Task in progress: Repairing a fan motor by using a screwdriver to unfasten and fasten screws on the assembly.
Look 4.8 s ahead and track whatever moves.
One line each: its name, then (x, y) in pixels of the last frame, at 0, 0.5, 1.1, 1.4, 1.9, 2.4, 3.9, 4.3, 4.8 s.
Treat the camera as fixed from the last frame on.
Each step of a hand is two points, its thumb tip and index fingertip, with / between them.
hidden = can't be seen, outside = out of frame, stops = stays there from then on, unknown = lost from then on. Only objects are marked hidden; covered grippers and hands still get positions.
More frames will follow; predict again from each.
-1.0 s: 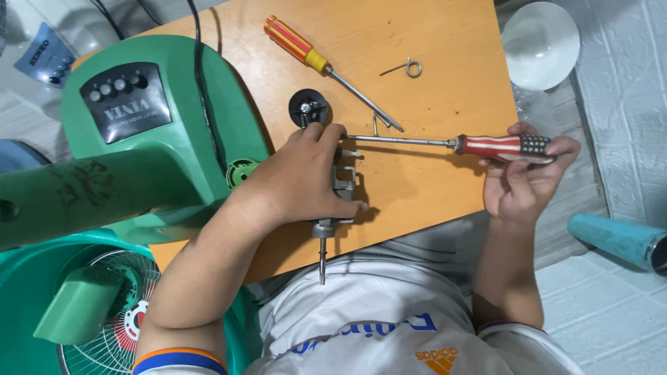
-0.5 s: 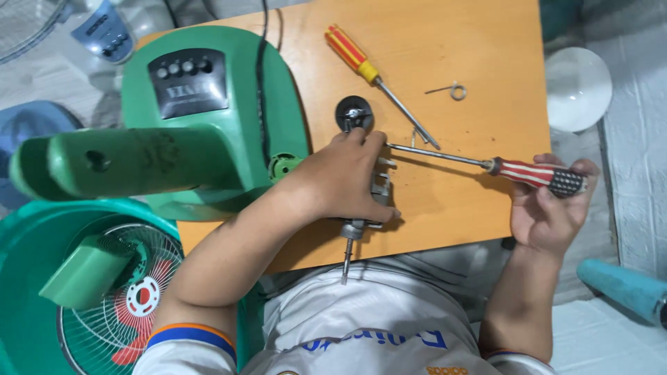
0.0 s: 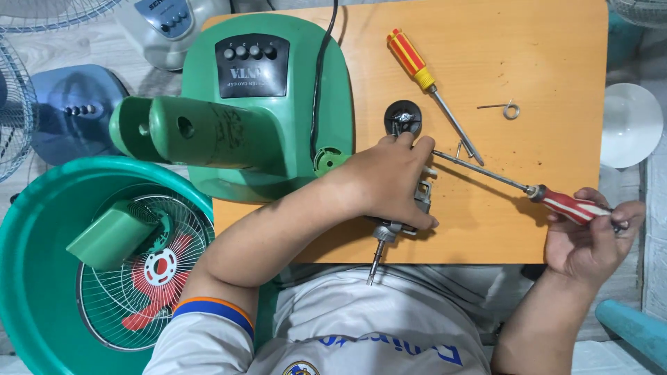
screwdriver with American flag handle: (536, 193) (524, 188) (535, 187) (524, 178) (528, 180) (532, 186) (536, 193) (539, 189) (543, 188)
left hand: (428, 225)/(419, 155) (425, 224)/(421, 144) (423, 222)/(418, 142) (426, 223)/(422, 144) (423, 221)/(441, 149) (423, 220)/(433, 140) (417, 232)/(442, 154) (415, 229)/(445, 146) (417, 233)/(446, 153)
right hand: (599, 220)/(617, 217) (573, 219)/(611, 204) (601, 206)/(618, 210) (593, 193)/(607, 195) (617, 194)/(612, 192) (623, 198)/(620, 197) (635, 209)/(630, 208) (636, 207)/(634, 208) (636, 210)/(635, 212)

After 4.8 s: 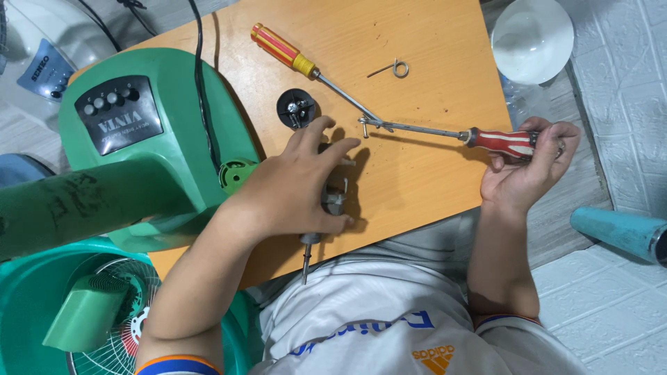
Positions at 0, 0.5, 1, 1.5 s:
screwdriver with American flag handle: (466, 136) (431, 138) (401, 146) (393, 149)
left hand: (348, 228)/(350, 139) (326, 230)/(326, 144) (328, 240)/(331, 146) (279, 223)/(297, 180)
right hand: (553, 132)/(554, 133) (502, 137)/(513, 135) (437, 167)/(462, 156) (411, 170)/(416, 161)

